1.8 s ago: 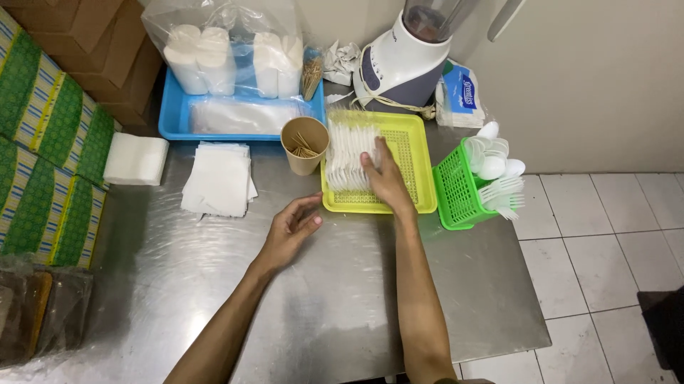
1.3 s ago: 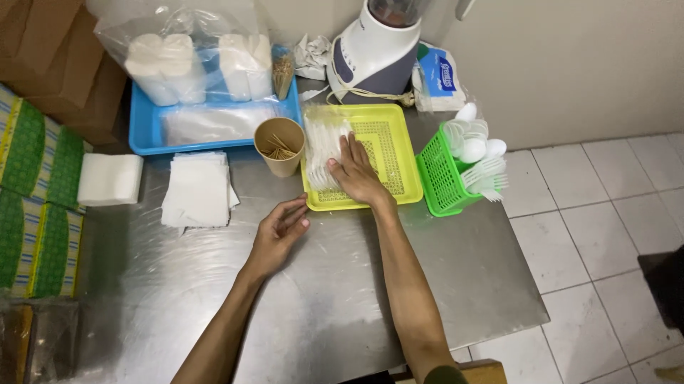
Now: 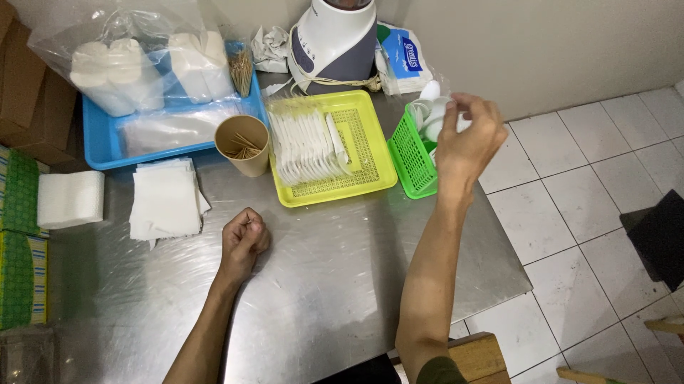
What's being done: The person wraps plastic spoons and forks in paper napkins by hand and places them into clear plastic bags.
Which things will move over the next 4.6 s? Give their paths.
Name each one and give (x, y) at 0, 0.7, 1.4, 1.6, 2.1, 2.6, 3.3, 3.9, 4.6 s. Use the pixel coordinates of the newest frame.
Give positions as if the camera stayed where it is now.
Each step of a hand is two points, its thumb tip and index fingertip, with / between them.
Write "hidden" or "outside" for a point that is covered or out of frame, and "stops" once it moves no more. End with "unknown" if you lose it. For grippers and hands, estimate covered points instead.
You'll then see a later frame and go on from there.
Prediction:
white plastic spoon: (457, 119) (279, 212) (275, 216) (274, 216) (273, 214) (272, 206) (268, 202) (265, 203) (236, 192)
white plastic fork: hidden hidden hidden hidden (448, 151) (424, 155) (275, 210) (269, 208) (236, 191)
left hand: (259, 221)/(260, 229) (281, 235)/(285, 224) (284, 234)/(281, 227) (284, 234)/(280, 226) (283, 232)/(281, 223) (277, 225)/(277, 215) (276, 223)/(275, 210) (277, 221)/(275, 206) (251, 205)/(245, 194)
right hand: (455, 106)/(452, 97) (290, 192)/(281, 187) (460, 156)/(453, 135) (441, 157)/(446, 145) (443, 134)/(444, 132) (446, 110)/(465, 116) (265, 176)/(261, 165) (258, 174)/(258, 164) (256, 219)/(249, 204)

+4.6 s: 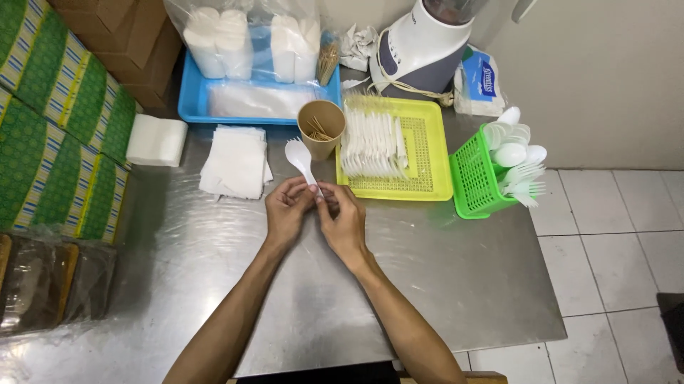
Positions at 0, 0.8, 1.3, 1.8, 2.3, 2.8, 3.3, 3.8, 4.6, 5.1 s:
white plastic spoon: (306, 171) (309, 168) (310, 169) (312, 170) (316, 174) (316, 175) (312, 171) (312, 172) (299, 175) (289, 175)
white plastic fork: (306, 170) (309, 168) (310, 169) (312, 169) (316, 174) (316, 175) (312, 170) (312, 171) (299, 174) (289, 175)
white paper napkin: (235, 161) (235, 161) (235, 161) (235, 161) (235, 161) (265, 162) (300, 180) (309, 182) (303, 183) (298, 178)
left hand: (315, 186)/(310, 175) (316, 186)/(316, 172) (318, 187)/(318, 176) (314, 188)/(316, 180) (259, 171)/(251, 167) (265, 163)/(264, 163) (277, 172)/(285, 168) (290, 180)/(294, 167) (307, 182)/(302, 175) (297, 175)/(292, 162)

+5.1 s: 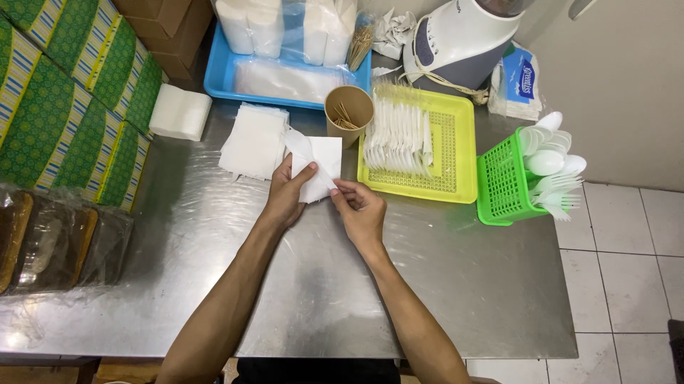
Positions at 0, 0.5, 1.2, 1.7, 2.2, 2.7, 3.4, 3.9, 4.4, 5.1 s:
white plastic spoon: (310, 162) (311, 163) (310, 163) (306, 159) (309, 162) (309, 161) (319, 165) stops
white plastic fork: (310, 162) (311, 163) (310, 163) (306, 159) (309, 162) (309, 161) (319, 164) stops
white paper napkin: (318, 166) (319, 168) (320, 174) (316, 170) (315, 173) (316, 173) (323, 176) (328, 175) stops
left hand: (318, 163)/(314, 149) (319, 165)/(313, 152) (319, 167)/(315, 153) (316, 163)/(312, 150) (316, 163)/(313, 152) (317, 162)/(315, 155) (332, 171)/(328, 163) stops
right hand: (333, 191)/(336, 181) (336, 190)/(338, 183) (337, 190)/(340, 183) (340, 152)/(344, 141) (326, 136)/(338, 137) (327, 130)/(336, 120) (341, 178)/(337, 171) (349, 185)/(343, 175) (342, 189)/(338, 178) (336, 191)/(337, 176)

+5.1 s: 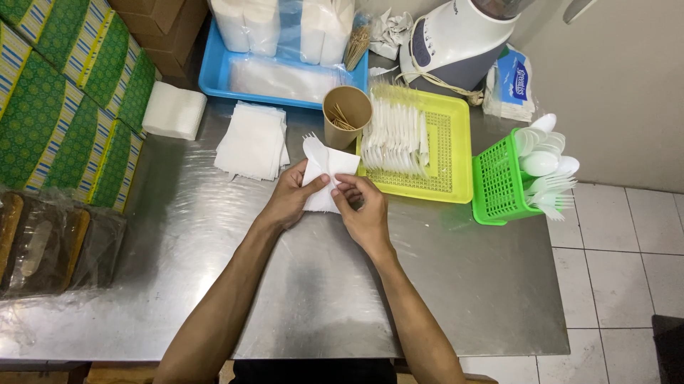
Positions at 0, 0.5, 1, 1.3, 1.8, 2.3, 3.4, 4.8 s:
white plastic fork: (322, 165) (316, 159) (316, 160) (316, 162) (315, 162) (324, 179) (320, 170) (324, 170)
left hand: (333, 175)/(331, 166) (326, 167)/(323, 158) (323, 165)/(323, 157) (313, 163)/(316, 158) (318, 164)/(319, 157) (322, 169)/(324, 166) (322, 172)/(322, 165) (331, 175)/(330, 167)
right hand: (335, 192)/(337, 176) (330, 192)/(343, 176) (334, 192)/(339, 186) (335, 192)/(340, 186) (335, 194)/(340, 187) (338, 190)/(348, 174) (336, 205)/(331, 191) (345, 189)/(349, 176)

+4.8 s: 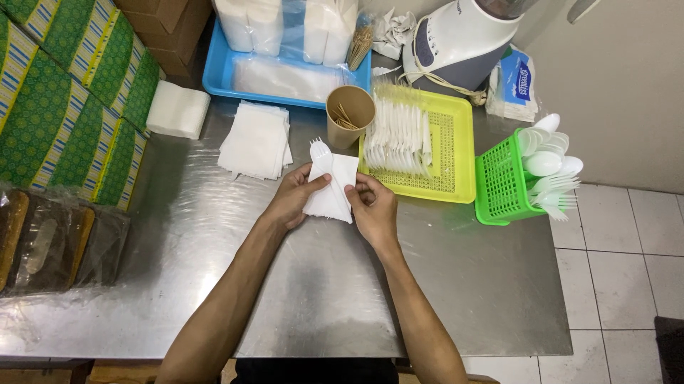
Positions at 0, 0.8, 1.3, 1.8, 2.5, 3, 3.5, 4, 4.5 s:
white paper napkin: (331, 187) (322, 188) (321, 188) (328, 186) (343, 188) (344, 186) stops
left hand: (333, 174)/(332, 166) (322, 158)/(331, 161) (333, 169)/(332, 165) (333, 167)/(333, 166) (336, 178)/(334, 165) stops
right hand: (347, 188)/(352, 175) (336, 191)/(336, 177) (330, 195)/(328, 183) (341, 194)/(340, 175) (347, 186)/(357, 173) (347, 188)/(357, 172) (353, 183)/(361, 169) stops

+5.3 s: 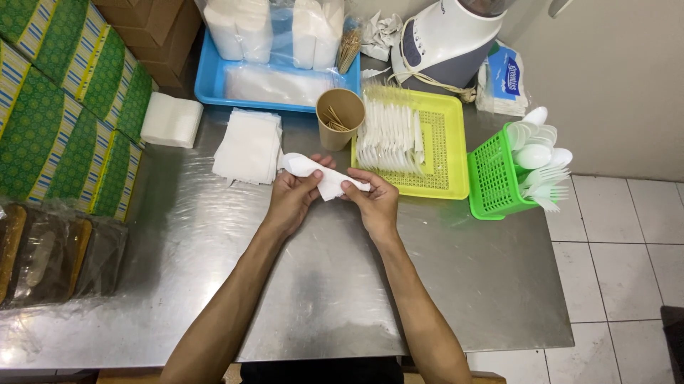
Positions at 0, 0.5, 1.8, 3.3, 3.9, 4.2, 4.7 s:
white plastic spoon: (308, 170) (295, 166) (302, 161) (309, 163) (309, 163) (306, 164) (322, 158)
white plastic fork: (308, 170) (295, 166) (302, 161) (308, 162) (307, 162) (305, 163) (322, 157)
white paper napkin: (330, 181) (319, 176) (316, 169) (316, 172) (315, 171) (313, 173) (326, 168)
left hand: (322, 174)/(321, 154) (316, 166)/(316, 156) (323, 171)/(320, 163) (330, 177)/(328, 166) (331, 179)/(326, 168) (325, 169)/(321, 161) (277, 130)/(288, 128)
right hand: (343, 182)/(350, 169) (367, 173)/(371, 164) (329, 192)/(332, 180) (332, 189)/(329, 185) (330, 191)/(325, 186) (327, 191)/(323, 187) (338, 187)/(334, 183)

